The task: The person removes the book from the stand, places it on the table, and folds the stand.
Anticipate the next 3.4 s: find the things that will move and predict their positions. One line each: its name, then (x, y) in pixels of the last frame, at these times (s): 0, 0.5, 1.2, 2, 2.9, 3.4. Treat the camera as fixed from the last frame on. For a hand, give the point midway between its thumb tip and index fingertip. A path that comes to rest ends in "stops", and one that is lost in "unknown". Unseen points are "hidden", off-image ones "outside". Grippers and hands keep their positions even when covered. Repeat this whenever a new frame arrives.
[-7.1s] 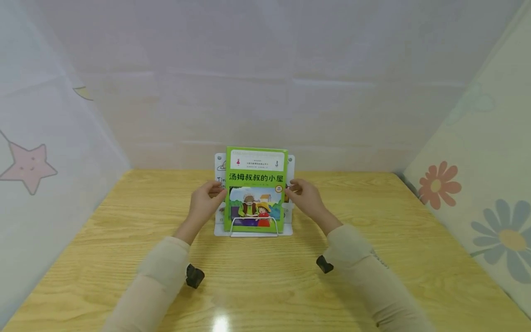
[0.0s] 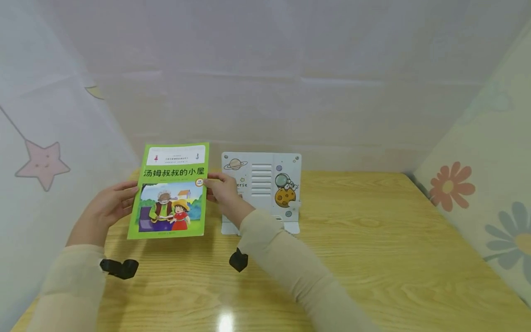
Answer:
green children's book: (171, 189) (167, 203) (168, 215) (173, 220) stops
left hand: (143, 186) (141, 199) (148, 209) (152, 214) (149, 209) (164, 189)
right hand: (208, 179) (202, 193) (203, 205) (207, 214) (206, 216) (214, 204)

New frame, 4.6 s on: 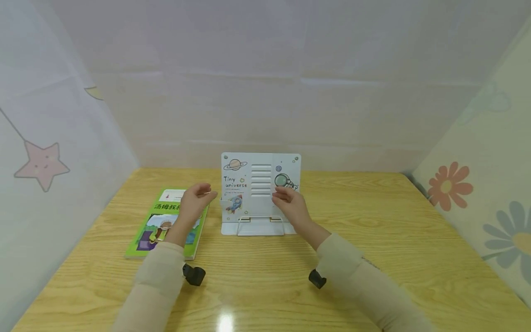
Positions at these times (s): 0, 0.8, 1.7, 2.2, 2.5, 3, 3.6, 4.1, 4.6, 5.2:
white space-themed folding book stand: (261, 192) (261, 192) (261, 192) (260, 195) (259, 197) (259, 198) (260, 199) (261, 201) stops
left hand: (217, 189) (235, 196) (237, 201) (237, 208) (236, 214) (238, 220) (243, 226) (242, 229) (249, 231) (260, 236)
right hand: (278, 194) (299, 198) (296, 198) (297, 199) (298, 198) (296, 194) (295, 188) (291, 184) (286, 180) (278, 177)

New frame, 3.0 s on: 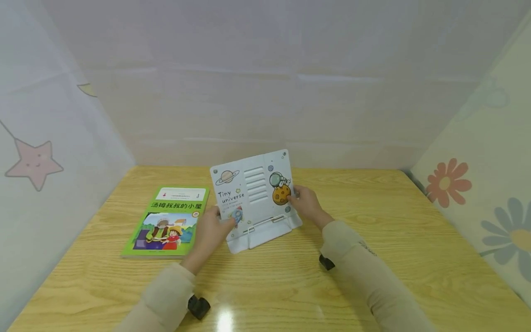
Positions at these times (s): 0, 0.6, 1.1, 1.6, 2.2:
left hand: (235, 219) (240, 225) (239, 228) (245, 230) (256, 235)
right hand: (294, 192) (293, 186) (289, 182) (283, 178) (275, 175)

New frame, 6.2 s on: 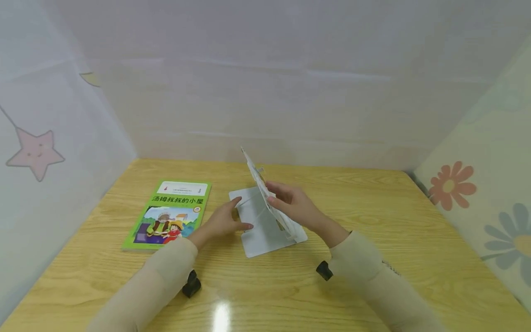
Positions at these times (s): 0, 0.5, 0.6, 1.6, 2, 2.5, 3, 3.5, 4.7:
right hand: (272, 192) (275, 210) (275, 211) (282, 210) (293, 205) (299, 204) (301, 203) (301, 203) (279, 211)

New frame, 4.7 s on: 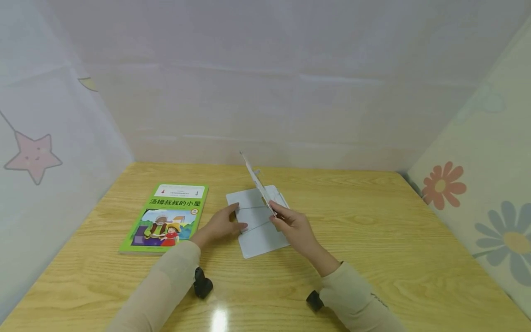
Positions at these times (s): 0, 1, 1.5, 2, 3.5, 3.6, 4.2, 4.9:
white space-themed folding book stand: (263, 207) (258, 208) (256, 209) (253, 212) (250, 221) stops
left hand: (248, 214) (242, 178) (234, 187) (226, 195) (218, 215) (218, 215) (215, 220) (216, 221)
right hand: (276, 212) (263, 220) (255, 227) (248, 234) (242, 250) (243, 250) (242, 252) (274, 230)

